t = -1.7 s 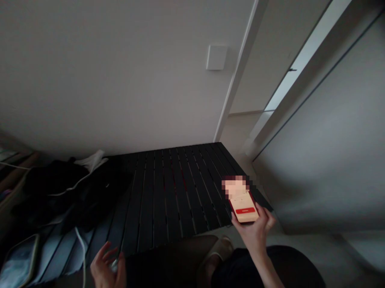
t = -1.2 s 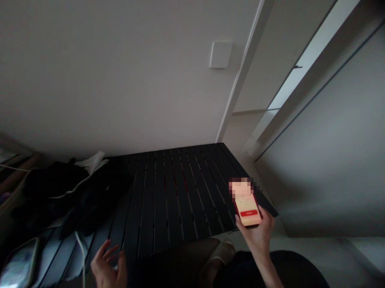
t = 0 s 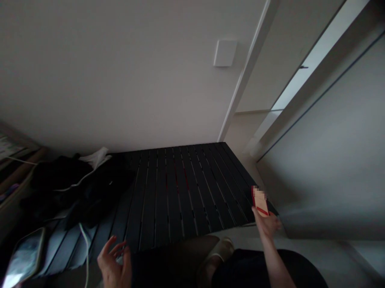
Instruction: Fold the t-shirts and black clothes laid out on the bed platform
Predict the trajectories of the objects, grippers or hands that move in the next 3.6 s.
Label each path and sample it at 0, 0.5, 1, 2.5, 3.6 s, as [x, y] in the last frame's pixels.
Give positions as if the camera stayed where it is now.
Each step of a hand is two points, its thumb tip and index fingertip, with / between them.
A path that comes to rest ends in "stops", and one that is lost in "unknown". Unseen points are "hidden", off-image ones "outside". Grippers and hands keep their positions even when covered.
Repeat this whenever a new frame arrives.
smartphone in red and white case: [260, 201] [262, 202] [262, 206] [250, 211] [250, 211]
black t-shirt: [62, 171] [62, 171] [62, 171] [62, 171] [47, 183]
left hand: [130, 246]/[116, 238] [131, 247]/[117, 239] [134, 247]/[120, 239] [95, 215]/[90, 208] [67, 188]/[71, 185]
right hand: [252, 207]/[266, 211] [252, 207]/[271, 210] [270, 212]/[263, 209] unknown

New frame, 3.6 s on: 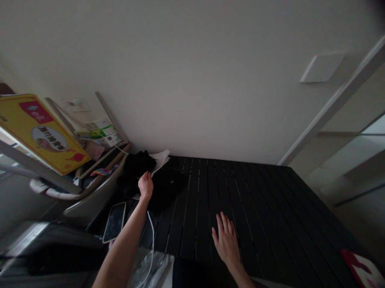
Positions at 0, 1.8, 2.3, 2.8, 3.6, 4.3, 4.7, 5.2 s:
black t-shirt: [138, 166] [254, 229] [242, 244] [240, 259] [247, 255] [225, 215] [223, 209] [225, 192]
left hand: [149, 173]/[150, 172] [205, 193]/[207, 187] [205, 222]/[203, 219] [191, 213]/[190, 212] [185, 206]/[185, 204] [194, 178]/[194, 170] [198, 190]/[195, 183] [200, 175]/[202, 169]

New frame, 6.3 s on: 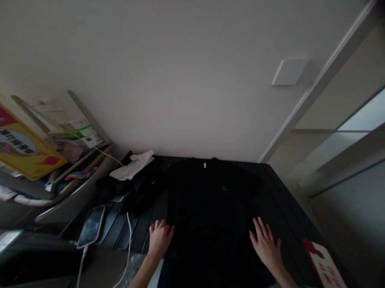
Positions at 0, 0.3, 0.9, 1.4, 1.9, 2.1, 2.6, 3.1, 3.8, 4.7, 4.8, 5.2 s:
black t-shirt: [211, 218] [214, 222] [220, 235] [218, 228] [218, 224] [220, 221] [222, 218] [221, 213] [229, 223] [232, 230] stops
left hand: [173, 226]/[171, 234] [184, 242]/[182, 232] [161, 268]/[164, 267] [173, 207]/[172, 197] [183, 194]/[181, 179] [197, 207]/[206, 196] [184, 219]/[186, 207] [179, 235]/[183, 227] [199, 254]/[201, 243] outside outside [222, 262]/[224, 242]
right hand: [251, 232]/[254, 220] [252, 238]/[257, 240] [282, 250]/[281, 249] [212, 234]/[208, 220] [202, 212]/[200, 205] [205, 192]/[207, 187] [203, 192]/[203, 188] [211, 163]/[214, 162] [223, 192]/[228, 187] [223, 183]/[224, 176] [226, 187]/[226, 181] [225, 206]/[224, 198]

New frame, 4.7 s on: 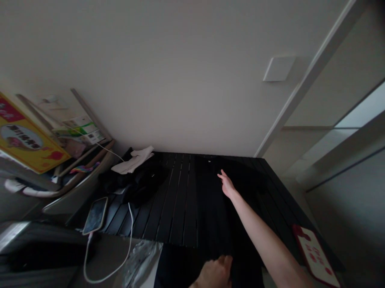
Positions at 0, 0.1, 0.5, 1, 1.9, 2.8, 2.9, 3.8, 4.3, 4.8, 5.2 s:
black t-shirt: [226, 216] [226, 217] [226, 218] [221, 214] [215, 207] [199, 205] [198, 207] [199, 219] [198, 223] [197, 228] [199, 215]
left hand: [229, 285]/[233, 266] outside/[239, 284] [216, 243]/[219, 227] [193, 234]/[197, 216] [195, 221]/[199, 206] [196, 222]/[198, 206] [196, 222]/[198, 207] [180, 247]/[186, 231] [172, 243]/[187, 235] [175, 245]/[179, 235] [183, 225]/[178, 211]
right hand: [218, 175]/[220, 169] [221, 179]/[222, 174] [220, 197]/[220, 189] [201, 200]/[202, 190] [234, 180]/[239, 179] [196, 186]/[193, 174] [201, 188]/[200, 176] [203, 277]/[197, 256] [233, 257]/[209, 248] [217, 247]/[210, 235] [218, 228]/[219, 208]

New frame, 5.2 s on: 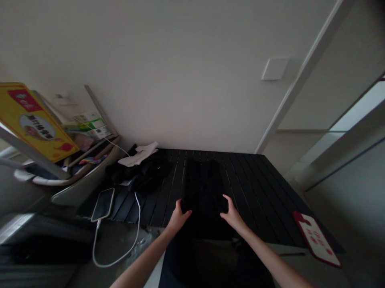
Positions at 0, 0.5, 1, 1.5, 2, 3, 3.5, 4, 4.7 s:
black t-shirt: [204, 202] [205, 198] [205, 197] [206, 189] [204, 183] [227, 177] [271, 178] [265, 178] [265, 178]
left hand: [189, 211]/[183, 199] [186, 191]/[186, 195] [182, 181]/[182, 187] [192, 174]/[190, 171] [195, 179]/[194, 171] [219, 177]/[216, 163] [237, 180]/[232, 164] [186, 173]/[186, 165] [149, 159]/[148, 158]
right hand: [223, 213]/[223, 195] [227, 192]/[224, 195] [221, 190]/[226, 186] [220, 176]/[222, 169] [209, 175]/[212, 169] [239, 166]/[237, 165] [250, 172]/[251, 165] [225, 188]/[225, 182] [225, 188]/[225, 181]

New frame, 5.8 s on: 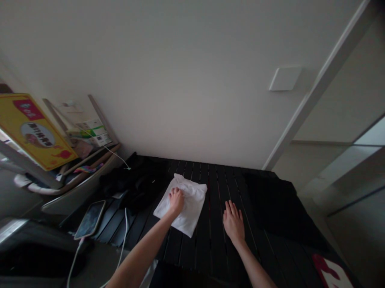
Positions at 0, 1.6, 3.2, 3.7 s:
white t-shirt: [182, 204] [194, 222] [198, 213] [196, 212]
left hand: [184, 196]/[185, 194] [188, 202]/[191, 190] [178, 194]/[176, 191] [191, 217]/[187, 203]
right hand: [227, 213]/[227, 203] [211, 214]/[211, 211] [221, 201]/[226, 194] [215, 213]/[219, 209]

